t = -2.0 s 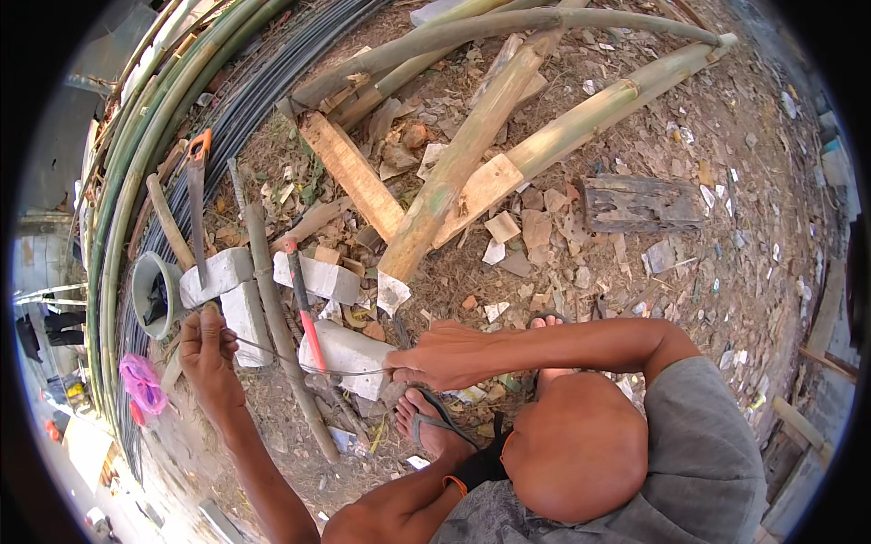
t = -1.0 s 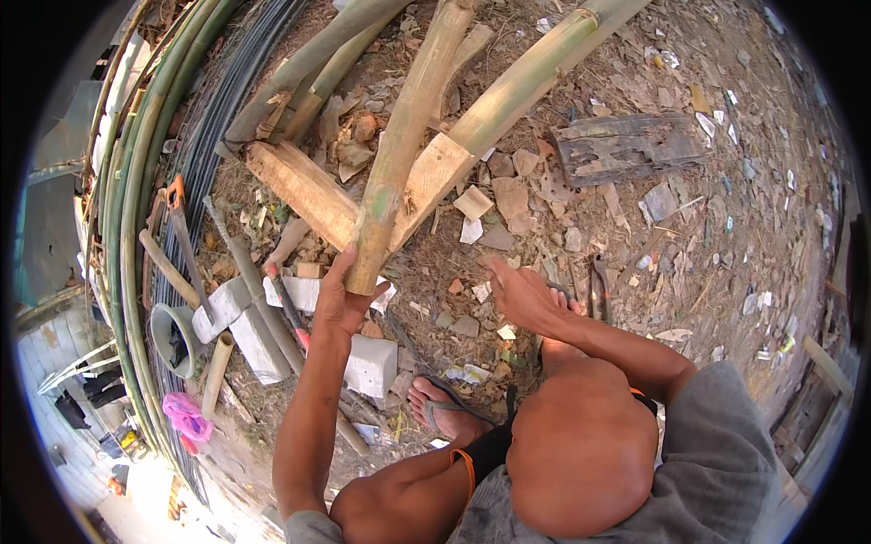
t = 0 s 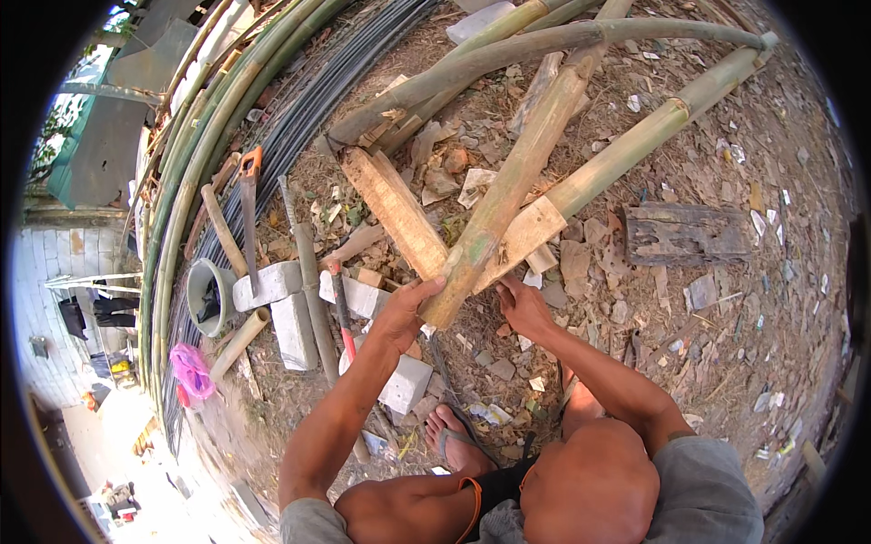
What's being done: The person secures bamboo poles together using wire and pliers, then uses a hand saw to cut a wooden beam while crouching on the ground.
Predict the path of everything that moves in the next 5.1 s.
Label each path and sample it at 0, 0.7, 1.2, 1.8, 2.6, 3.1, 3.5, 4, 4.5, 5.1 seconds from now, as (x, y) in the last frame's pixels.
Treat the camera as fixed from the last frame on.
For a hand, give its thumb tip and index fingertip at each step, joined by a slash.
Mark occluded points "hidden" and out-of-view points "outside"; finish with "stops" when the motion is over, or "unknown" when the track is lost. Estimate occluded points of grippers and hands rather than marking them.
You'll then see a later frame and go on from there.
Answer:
thick tan bamboo pole: (524, 166) (528, 153) (527, 169) (475, 159) (488, 151) (495, 138) (496, 139) (498, 127) (506, 107) (497, 129)
notched bamboo and wood frame: (599, 173) (593, 173) (595, 173) (569, 149) (557, 157) (533, 172) stops
left hand: (439, 279)/(447, 278) (446, 228)/(432, 225) (472, 222)/(460, 229) (418, 192)/(412, 199) (410, 206)/(405, 211) (457, 236)/(442, 230) (436, 234)/(429, 235) (460, 260)/(433, 241) (459, 250)/(431, 237) (460, 245)/(426, 228)
right hand: (502, 289)/(497, 284) (496, 284)/(492, 289) (499, 290)/(494, 295) (466, 267)/(462, 264) (504, 285)/(509, 288) (484, 267)/(484, 263) (497, 260)/(492, 253) (456, 230)/(458, 230) (445, 200)/(449, 191) (491, 201)/(492, 199)

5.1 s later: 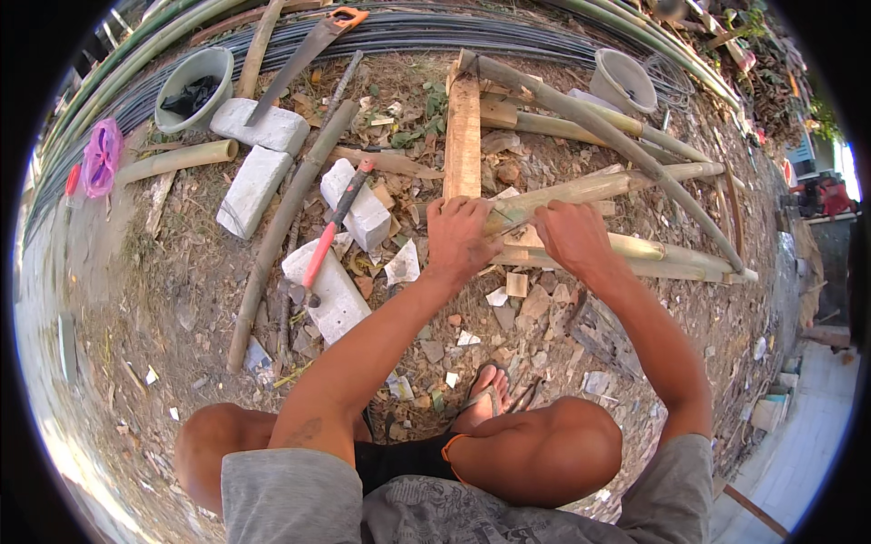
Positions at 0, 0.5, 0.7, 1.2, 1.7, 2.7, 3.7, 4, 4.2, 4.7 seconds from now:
long dark metal pliers: (524, 398) (524, 398) (524, 398) (524, 398) (524, 398) (524, 398) (523, 408) (534, 368) (542, 331) (562, 193)
thick tan bamboo pole: (578, 190) (594, 185) (602, 182) (604, 184) (596, 185) (582, 188) (556, 196) (575, 193) (578, 192) (582, 190)
right hand: (552, 229)/(550, 228) (526, 196)/(520, 194) (520, 196)/(524, 192) (531, 193)/(524, 190) (526, 207)/(515, 199) (524, 211)/(511, 202) (509, 412)/(528, 412) (509, 434)/(522, 428) (569, 411)/(576, 394) (604, 202)/(558, 172)

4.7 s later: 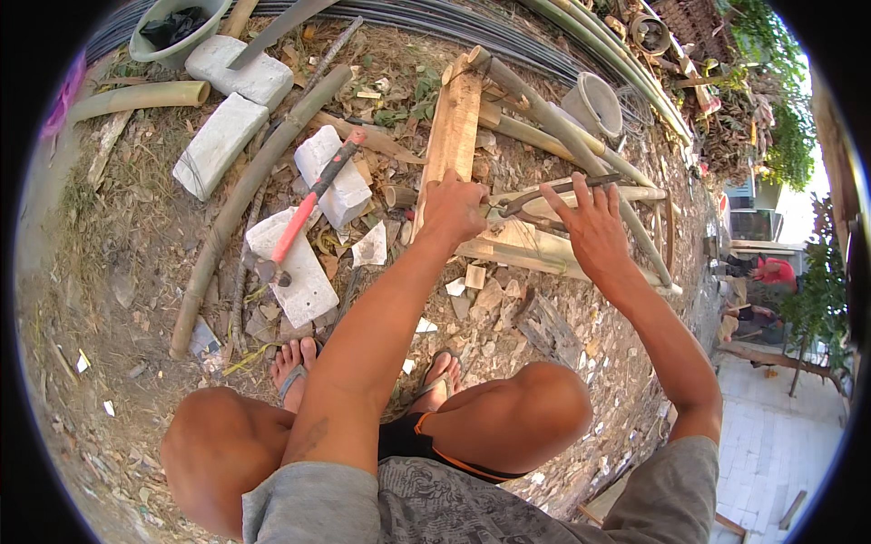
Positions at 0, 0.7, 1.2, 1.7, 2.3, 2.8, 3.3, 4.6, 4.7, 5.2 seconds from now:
long dark metal pliers: (547, 201) (524, 200) (523, 240) (523, 243) (524, 235) (524, 228) (527, 211) (529, 214) (523, 223) (529, 226)
thick tan bamboo pole: (561, 201) (543, 189) (547, 198) (541, 201) (544, 201) (542, 200) (537, 193) (540, 197) (536, 196) (545, 197)
right hand: (583, 216)/(550, 183) (564, 203)/(568, 193) (546, 278)/(541, 254) (547, 256)/(560, 267) (557, 262)/(552, 254) (571, 242)/(570, 212) (573, 223)/(556, 195) (562, 226)/(562, 212) (547, 249)/(560, 254) (557, 260)/(571, 228)

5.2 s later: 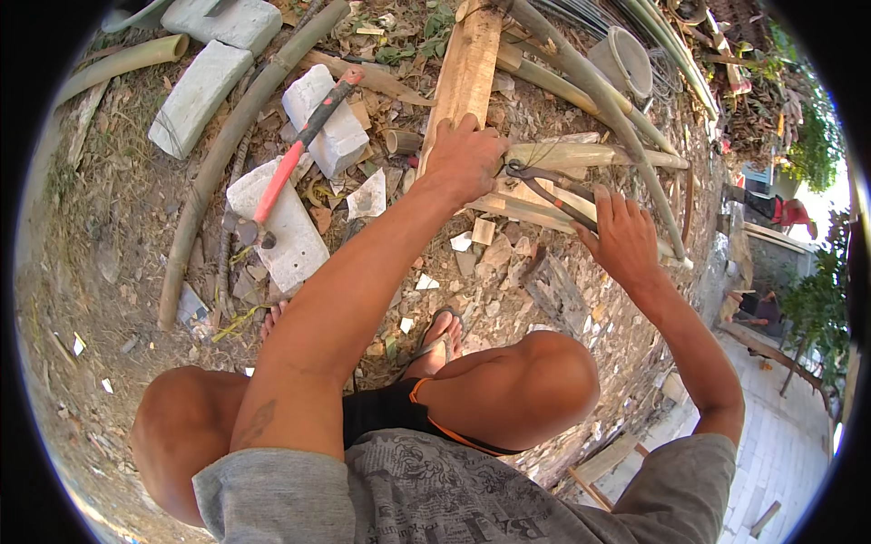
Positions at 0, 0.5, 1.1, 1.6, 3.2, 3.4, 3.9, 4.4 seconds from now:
long dark metal pliers: (555, 190) (552, 194) (547, 185) (544, 192) (546, 203) (544, 193) (537, 190) (537, 189)
thick tan bamboo pole: (572, 155) (572, 156) (568, 156) (574, 156) (590, 157) (587, 160) (581, 157) (571, 161)
right hand: (579, 226)/(598, 194) (576, 216)/(579, 206) (577, 197)/(576, 185) (575, 217)/(588, 203) (548, 254)/(551, 246) (577, 221)/(582, 201) (565, 235)/(579, 210) (579, 205)/(577, 196)

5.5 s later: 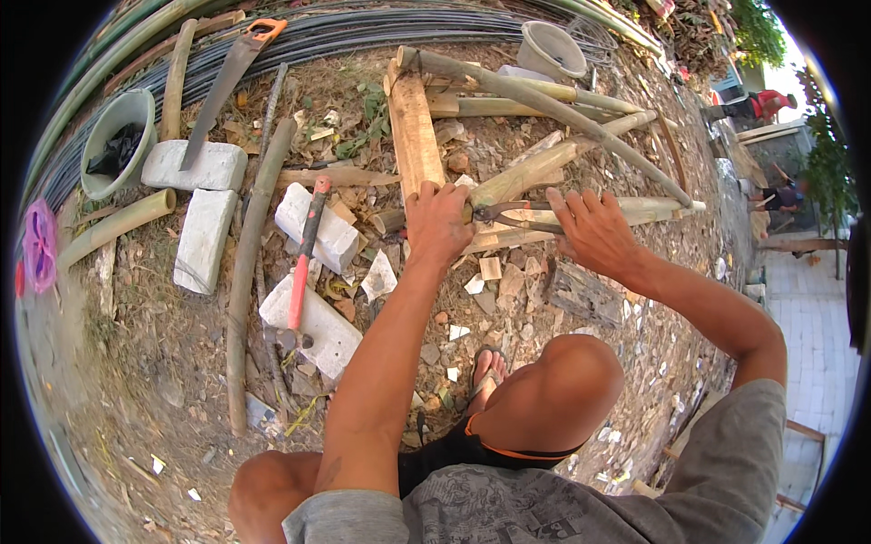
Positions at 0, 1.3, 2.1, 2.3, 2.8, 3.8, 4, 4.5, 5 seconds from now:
long dark metal pliers: (523, 216) (524, 243) (520, 244) (508, 238) (495, 217) (490, 228) (483, 256) (471, 323) (479, 301)
left hand: (473, 228)/(464, 199) (473, 229)/(466, 200) (457, 172)/(453, 171) (454, 174)/(449, 171) (368, 149)/(373, 148) (378, 167)/(388, 180) (378, 163)/(387, 178) (425, 157)/(406, 152) (240, 181)/(232, 156)
right hand: (561, 237)/(555, 198) (538, 272)/(548, 278) (538, 262)/(533, 264) (543, 282)/(540, 234) (557, 240)/(550, 204) (524, 268)/(539, 247) (518, 264)/(511, 292) (493, 343)/(488, 327) (514, 318)/(532, 294)

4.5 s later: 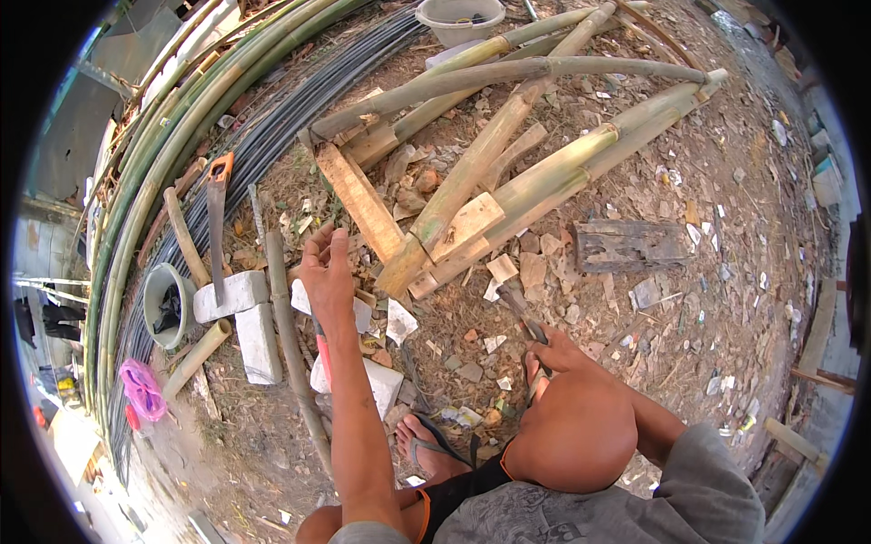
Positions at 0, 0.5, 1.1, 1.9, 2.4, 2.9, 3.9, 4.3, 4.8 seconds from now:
long dark metal pliers: (525, 320) (528, 294) (533, 290) (528, 301) (529, 303) (529, 303) (529, 303) hidden hidden
thin tie wire: hidden hidden hidden (303, 395) (296, 392) (294, 423) (419, 70) (156, 98) (186, 252)
left hand: (337, 230)/(332, 229) (229, 320)/(219, 306) (403, 438)/(391, 438) (285, 392)/(291, 393) (274, 410)/(287, 405) (264, 438)/(279, 435) (227, 406)/(216, 421) (150, 300)/(202, 273) (114, 446)/(125, 413)
right hand: (530, 342)/(526, 325) (548, 306)/(560, 273) (514, 306)/(515, 274) (488, 335)/(480, 317) (301, 370)/(299, 353) (300, 404)/(300, 398) outside (162, 115)/(146, 122) (308, 63)/(296, 66)

